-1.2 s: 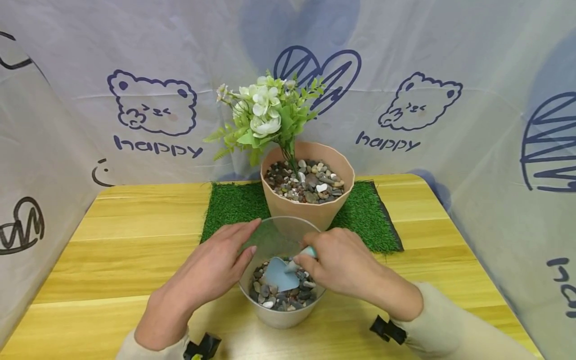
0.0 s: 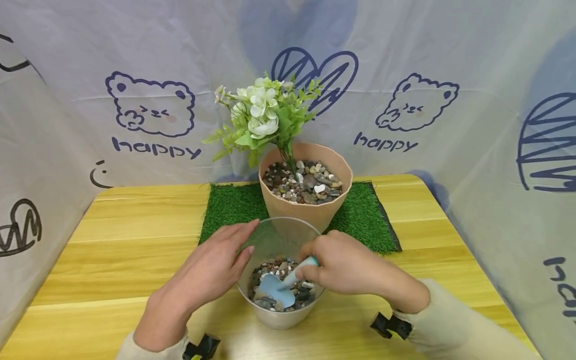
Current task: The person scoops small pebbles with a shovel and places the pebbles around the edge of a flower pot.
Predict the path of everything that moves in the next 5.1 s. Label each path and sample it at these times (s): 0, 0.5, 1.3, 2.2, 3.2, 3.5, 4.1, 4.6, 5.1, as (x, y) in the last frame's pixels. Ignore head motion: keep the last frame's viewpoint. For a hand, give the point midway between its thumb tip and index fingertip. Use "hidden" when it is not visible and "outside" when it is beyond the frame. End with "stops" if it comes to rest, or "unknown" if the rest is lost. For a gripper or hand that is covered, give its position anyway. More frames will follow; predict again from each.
light blue toy shovel: (287, 282) (295, 283) (301, 276) (302, 274) (331, 235) (356, 183) (370, 171) (371, 158) (364, 163)
scoopful of small pebbles: hidden hidden (268, 297) (269, 296) (290, 248) (315, 188) (330, 184) hidden hidden
right hand: (294, 265) (302, 264) (320, 248) (322, 247) (360, 212) (385, 171) (391, 160) (387, 155) (382, 164)

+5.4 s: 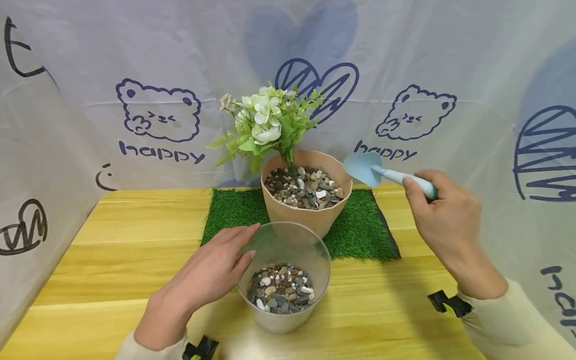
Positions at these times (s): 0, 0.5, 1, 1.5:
light blue toy shovel: (383, 172) (399, 212) (372, 242) hidden
right hand: (402, 178) (413, 214) (385, 238) unknown

